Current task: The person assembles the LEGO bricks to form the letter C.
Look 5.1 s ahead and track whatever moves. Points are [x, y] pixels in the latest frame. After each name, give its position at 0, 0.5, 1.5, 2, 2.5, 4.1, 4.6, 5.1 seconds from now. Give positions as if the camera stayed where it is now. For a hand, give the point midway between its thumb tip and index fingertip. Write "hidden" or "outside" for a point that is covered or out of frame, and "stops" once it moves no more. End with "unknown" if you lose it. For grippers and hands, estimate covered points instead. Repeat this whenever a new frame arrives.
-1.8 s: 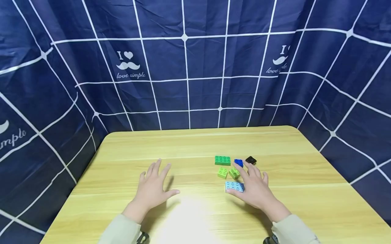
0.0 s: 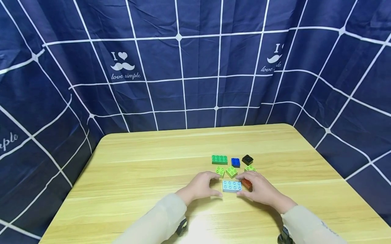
light blue 2x4 brick: [232, 186] [232, 186] [222, 184] [208, 188] [200, 189] stops
left hand: [228, 187] [232, 187] [223, 187] [209, 191] [201, 193] stops
right hand: [242, 187] [243, 188] [232, 187] [219, 191] [211, 191] [235, 179] [250, 181] [255, 183]

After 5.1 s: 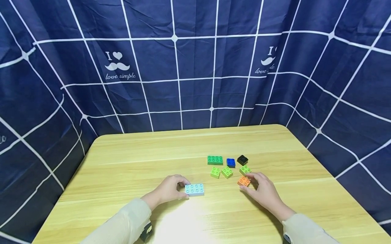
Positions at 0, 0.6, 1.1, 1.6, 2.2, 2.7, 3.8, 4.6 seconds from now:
orange 2x2 brick: [244, 182] [244, 182] [240, 179] [223, 180] [204, 183] [193, 185] [186, 186] [185, 186]
right hand: [250, 182] [251, 184] [247, 181] [230, 183] [209, 185] [199, 188] [193, 189] [192, 189]

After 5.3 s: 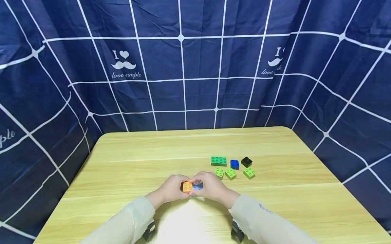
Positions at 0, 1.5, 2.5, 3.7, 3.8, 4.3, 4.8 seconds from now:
lime green 2x2 brick: [249, 173] [249, 173] [249, 173] [250, 172] [250, 172] [248, 171] [229, 176]
right hand: [195, 190] [195, 190] [239, 171] [255, 173] [255, 173] [255, 173] [235, 179]

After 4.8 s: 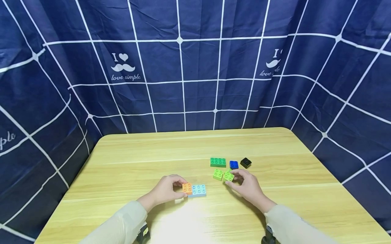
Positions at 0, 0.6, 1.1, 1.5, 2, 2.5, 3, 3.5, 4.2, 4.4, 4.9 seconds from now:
lime green 2x2 brick: [229, 177] [212, 182] [207, 185] stops
right hand: [234, 179] [218, 184] [212, 187] [210, 189] [210, 191] [212, 188] [227, 175] [235, 174] [237, 176] [237, 176] [234, 173]

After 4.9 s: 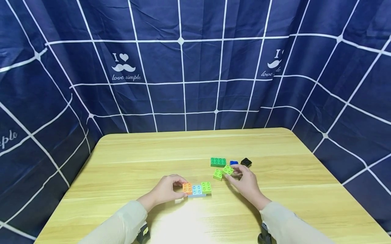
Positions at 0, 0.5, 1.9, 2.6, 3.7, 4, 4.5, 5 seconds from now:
lime green 2x2 brick: [228, 170] [213, 174] [188, 186] stops
right hand: [234, 173] [219, 175] [193, 188] [193, 189] [194, 189] [195, 186] [216, 169] [223, 172]

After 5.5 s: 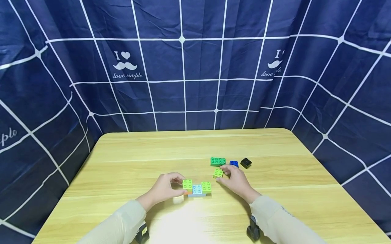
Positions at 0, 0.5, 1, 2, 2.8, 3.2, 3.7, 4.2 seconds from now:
lime green 2x2 brick: [218, 174] [218, 171] [209, 167] [187, 180] stops
right hand: [224, 174] [224, 173] [214, 168] [193, 182] stops

